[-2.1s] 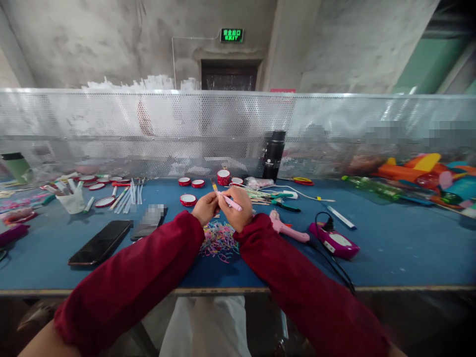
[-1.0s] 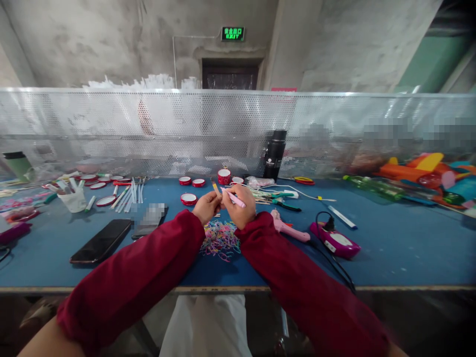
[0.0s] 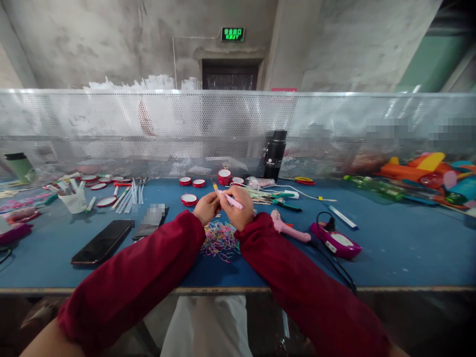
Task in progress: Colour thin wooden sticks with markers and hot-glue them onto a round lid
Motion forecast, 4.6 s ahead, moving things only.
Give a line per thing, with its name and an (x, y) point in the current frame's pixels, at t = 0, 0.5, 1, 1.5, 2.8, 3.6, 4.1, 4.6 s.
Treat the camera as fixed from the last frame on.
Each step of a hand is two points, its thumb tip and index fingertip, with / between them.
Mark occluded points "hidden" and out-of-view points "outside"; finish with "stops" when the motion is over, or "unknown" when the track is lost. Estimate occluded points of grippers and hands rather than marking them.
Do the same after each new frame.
right hand: (222, 194)/(224, 197) (222, 194)/(224, 197) (222, 194)/(224, 197) (221, 194)/(224, 197) (223, 194)/(225, 196) (229, 189)/(225, 188) (223, 195)/(221, 194) (231, 194)/(231, 190)

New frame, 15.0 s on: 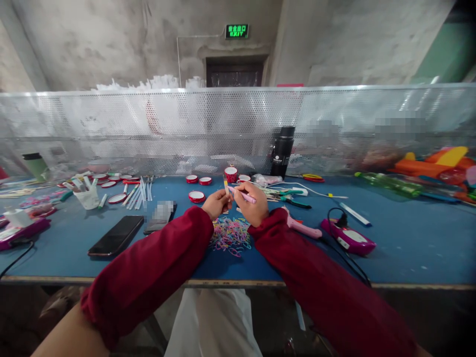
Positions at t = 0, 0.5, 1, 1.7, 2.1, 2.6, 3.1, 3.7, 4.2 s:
right hand: (235, 191)/(235, 193) (235, 192)/(234, 185) (233, 195)/(235, 186) (237, 189)/(235, 183) (236, 192)/(237, 192) stops

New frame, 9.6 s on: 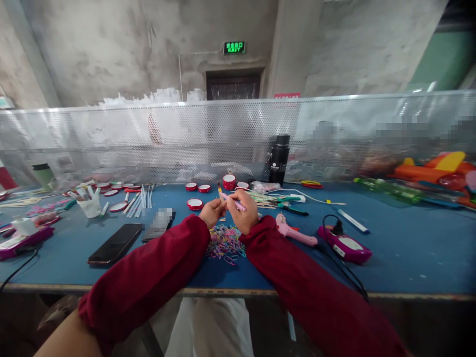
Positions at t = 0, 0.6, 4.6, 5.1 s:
right hand: (230, 197)/(231, 202) (226, 199)/(224, 202) (224, 205)/(223, 202) (219, 207)/(224, 203)

